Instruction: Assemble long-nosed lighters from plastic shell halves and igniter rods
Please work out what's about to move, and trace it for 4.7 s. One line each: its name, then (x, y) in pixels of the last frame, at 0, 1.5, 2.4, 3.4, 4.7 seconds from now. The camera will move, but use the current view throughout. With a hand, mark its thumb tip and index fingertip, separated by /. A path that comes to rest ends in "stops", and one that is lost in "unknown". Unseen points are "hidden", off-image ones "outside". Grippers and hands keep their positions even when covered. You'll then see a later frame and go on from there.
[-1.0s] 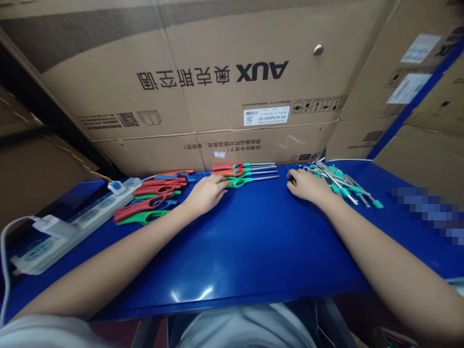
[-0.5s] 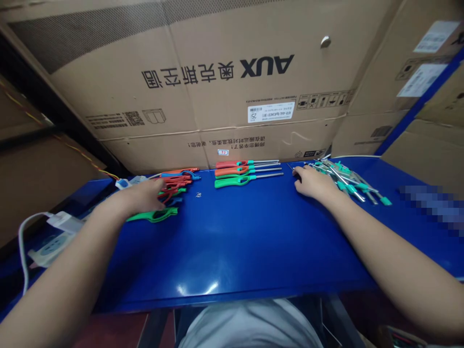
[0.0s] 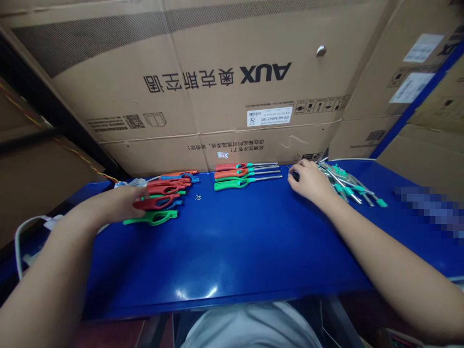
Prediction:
red lighter shell half (cover): (154, 201) (247, 192) (251, 203) (240, 202) (240, 202)
red lighter shell half (base): (154, 206) (245, 205) (253, 221) (240, 219) (240, 220)
metal igniter rod with teal collar: hidden hidden hidden (273, 179) (269, 216)
left hand: (146, 210)/(146, 201) (236, 211)/(236, 204) (244, 230)/(248, 214) (230, 218)/(235, 213) (235, 215)/(241, 212)
right hand: (290, 174)/(289, 174) (268, 187)/(270, 192) (315, 167)/(313, 159) (276, 187)/(278, 185) (274, 218)/(274, 218)

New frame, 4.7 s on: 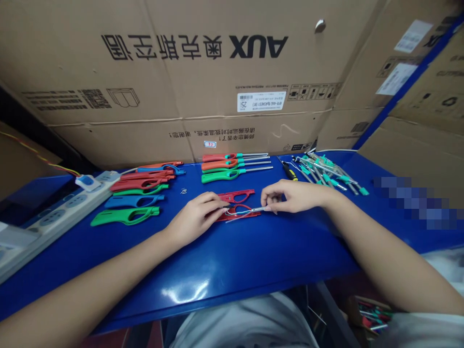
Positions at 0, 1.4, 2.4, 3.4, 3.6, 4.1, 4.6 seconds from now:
metal igniter rod with teal collar: (261, 209) (261, 207) (260, 210) (255, 213) (256, 212) (253, 214) (253, 214)
left hand: (225, 210)/(232, 206) (228, 211)/(232, 210) (228, 222)/(233, 211) (227, 224)/(231, 224) (226, 224)/(235, 220) stops
right hand: (266, 211)/(266, 211) (266, 207)/(270, 210) (257, 215)/(267, 212) (253, 217)/(249, 218) (256, 218)/(250, 218) (251, 219)/(246, 218) (250, 219)/(241, 216)

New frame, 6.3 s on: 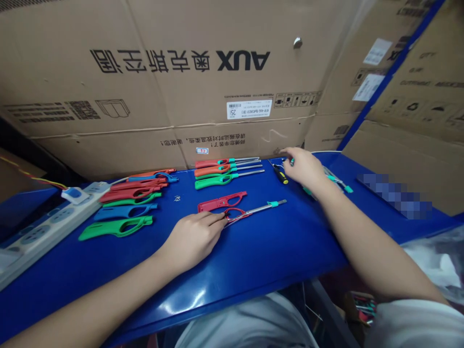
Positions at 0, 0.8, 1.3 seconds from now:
right hand: (286, 162)/(280, 153) (296, 171)/(296, 173) (260, 199)/(260, 202)

